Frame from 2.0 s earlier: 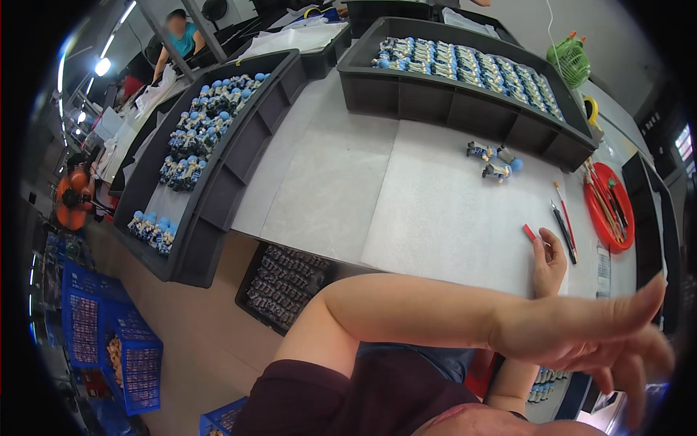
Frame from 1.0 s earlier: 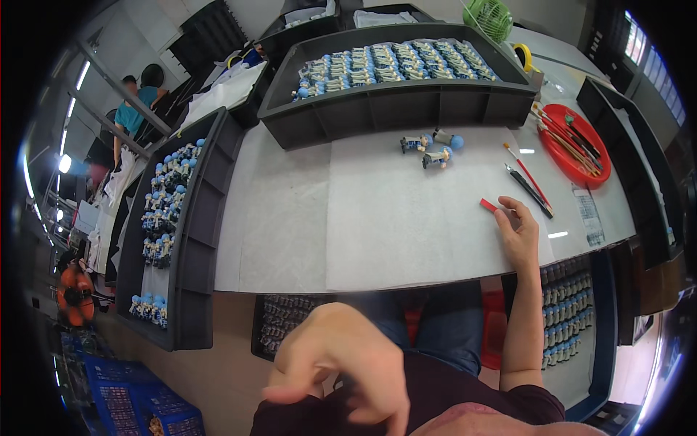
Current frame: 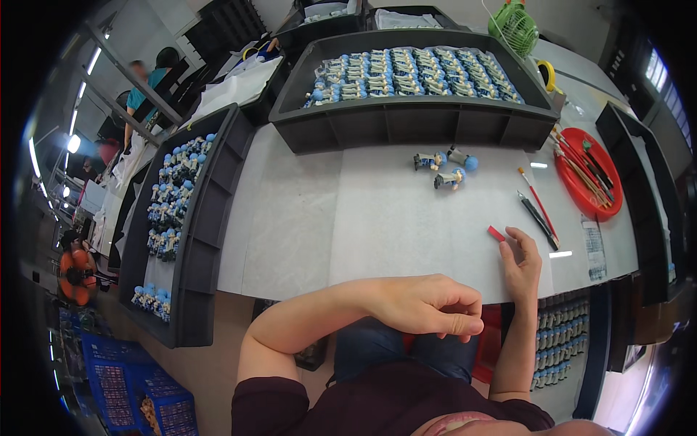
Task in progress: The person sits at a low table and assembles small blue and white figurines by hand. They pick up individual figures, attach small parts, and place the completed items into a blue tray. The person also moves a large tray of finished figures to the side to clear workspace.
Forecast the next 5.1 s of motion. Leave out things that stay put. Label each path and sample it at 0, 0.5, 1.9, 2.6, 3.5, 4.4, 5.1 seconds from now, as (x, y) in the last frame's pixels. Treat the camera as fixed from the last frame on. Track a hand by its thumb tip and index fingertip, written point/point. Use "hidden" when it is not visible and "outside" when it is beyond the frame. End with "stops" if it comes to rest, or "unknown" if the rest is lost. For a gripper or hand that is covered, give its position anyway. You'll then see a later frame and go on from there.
bunch of blue-haired figurines: hidden (307, 78) (307, 78) (334, 81) (334, 89) (322, 84) (415, 203)
left hand: (478, 330)/(463, 334) (448, 218)/(438, 218) (327, 125)/(335, 89) (325, 125)/(333, 93) (331, 124)/(333, 94) (326, 107)/(326, 85) (378, 233)/(417, 213)
right hand: (506, 245)/(511, 231) (523, 196)/(525, 180) (512, 88)/(520, 94) (509, 89)/(516, 94) (510, 90)/(517, 96) (509, 93)/(518, 96) (509, 89)/(513, 91)

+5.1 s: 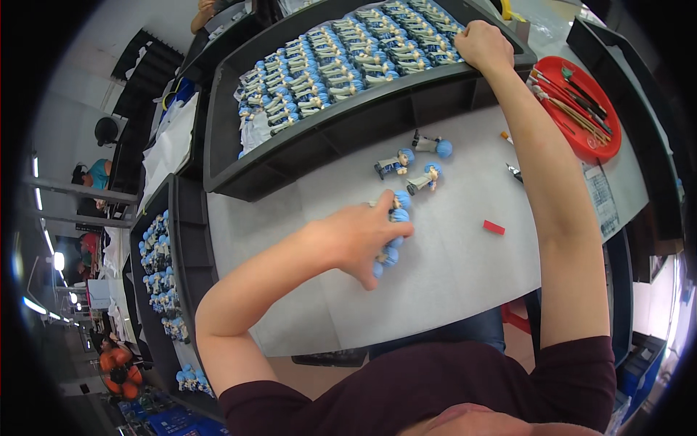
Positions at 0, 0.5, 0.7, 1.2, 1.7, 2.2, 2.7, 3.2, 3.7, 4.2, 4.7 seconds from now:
bunch of blue-haired figurines: (393, 231) (398, 217) stops
bunch of blue-haired figurines: hidden hidden hidden hidden hidden hidden (258, 95) (266, 91) (266, 91) (256, 72) (468, 207)
left hand: (364, 274)/(399, 235) (345, 145)/(346, 101) (257, 143)/(257, 135) (254, 162)/(261, 153) (261, 139)/(255, 137) (255, 150)/(258, 147) (262, 99)/(254, 81) (261, 117)/(263, 72) (263, 115)/(264, 74) (258, 111)/(265, 53) (451, 221)/(461, 171)

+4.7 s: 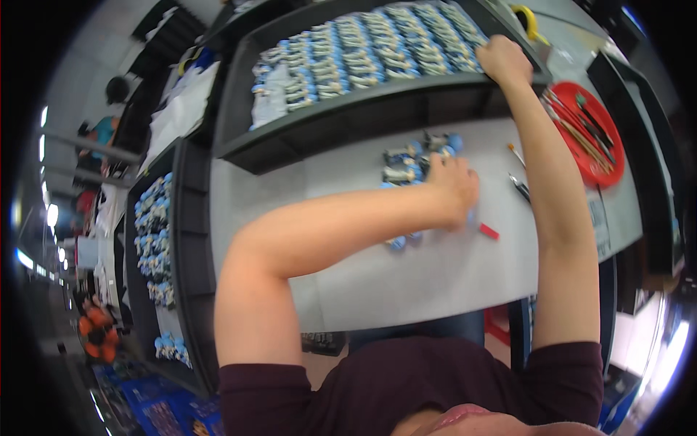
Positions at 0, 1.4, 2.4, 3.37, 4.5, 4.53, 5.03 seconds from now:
bunch of blue-haired figurines: (468, 209) (459, 194) stops
bunch of blue-haired figurines: hidden (266, 69) (270, 62) (339, 71) (433, 185) stops
left hand: (451, 220)/(466, 174) (265, 55)/(262, 41) (268, 69)/(266, 61) (350, 84)/(370, 60) (283, 62)/(284, 38) (284, 63)/(284, 38) (286, 65)/(289, 39)
right hand: (486, 50)/(494, 48) (494, 54)/(500, 56) (496, 56)/(502, 59) (500, 55)/(509, 59) (493, 57)/(499, 60) (494, 57)/(499, 60) (497, 61)/(502, 66)

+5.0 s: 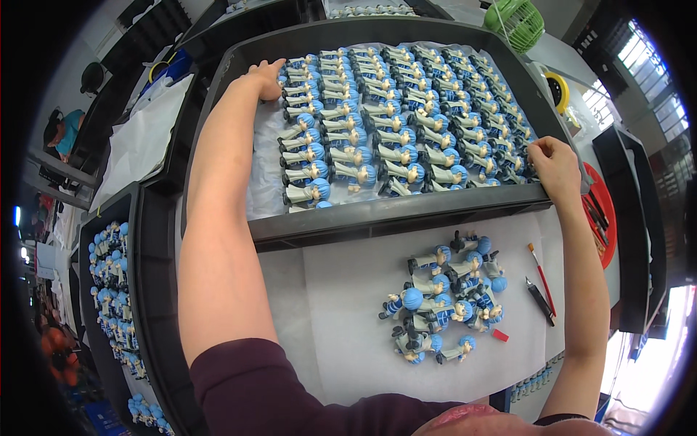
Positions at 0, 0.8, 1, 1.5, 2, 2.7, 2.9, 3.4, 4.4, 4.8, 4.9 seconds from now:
bunch of blue-haired figurines: hidden (257, 75) (256, 76) (262, 71) (275, 81) (267, 122) (372, 343) (366, 335) (361, 298) (367, 329) (367, 329)
left hand: (273, 95)/(282, 60) (275, 92)/(280, 62) (280, 95)/(281, 68) (277, 93)/(281, 70) (272, 97)/(281, 69) (289, 159)/(283, 85) (367, 351)/(365, 304) (386, 345)/(350, 308) (348, 273)/(344, 265) (383, 324)/(366, 304) (389, 331)/(373, 311)

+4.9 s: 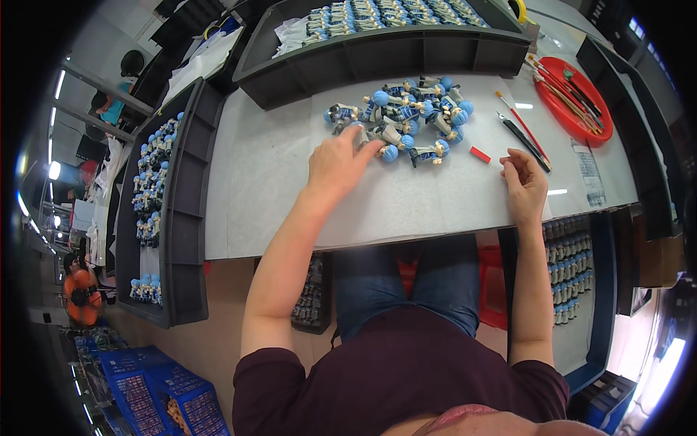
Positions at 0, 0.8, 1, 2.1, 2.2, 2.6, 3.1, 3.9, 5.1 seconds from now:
small red sanding strip: (480, 155) (480, 155) (480, 155) (511, 166) (510, 168) (489, 190) (485, 185) (476, 187) (477, 188)
single blue-haired figurine: (358, 135) (409, 175) (430, 192) (462, 190) (462, 191) (463, 194) (457, 192) stops
left hand: (369, 142)/(357, 129) (406, 206)/(397, 187) (426, 225)/(421, 199) (460, 207)/(455, 185) (461, 207)/(454, 187) (463, 211)/(455, 193) (458, 205)/(451, 185) stops
right hand: (508, 163)/(508, 151) (418, 206)/(432, 173) (421, 205)/(428, 176) (519, 171)/(504, 165) (518, 174)/(504, 165) (493, 185)/(492, 177) (481, 189)/(482, 185) (474, 186)/(488, 178) (481, 187)/(494, 183)

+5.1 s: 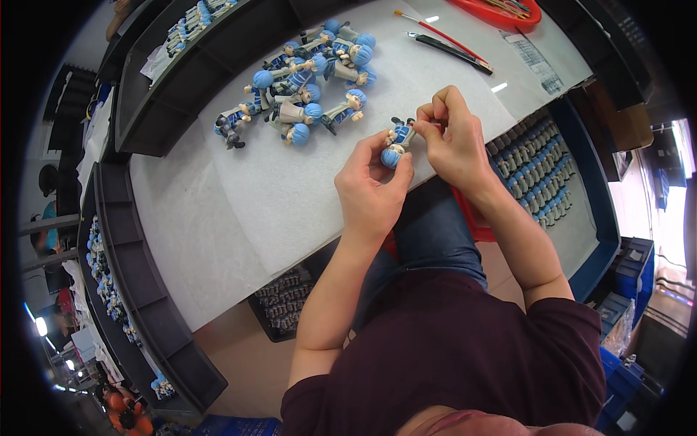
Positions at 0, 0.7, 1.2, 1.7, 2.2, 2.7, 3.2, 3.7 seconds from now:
small red sanding strip: (418, 125) (419, 124) (429, 72) (434, 64) (430, 62) (398, 135) (392, 141) hidden
single blue-haired figurine: (397, 143) (400, 141) (400, 140) (387, 139) (370, 150) (371, 147) (368, 152) (357, 150)
left hand: (408, 154)/(392, 132) (409, 156)/(392, 131) (407, 155)/(392, 131) (380, 153)/(365, 117) (381, 159)/(360, 146) (379, 155)/(359, 148) (380, 155)/(359, 151) (345, 157)/(336, 132)
right hand: (421, 122)/(435, 112) (421, 122)/(435, 110) (431, 76)/(444, 66) (417, 130)/(405, 114) (430, 64)/(425, 54) (401, 131)/(400, 115) (393, 134)/(404, 123) (409, 75)/(407, 64)

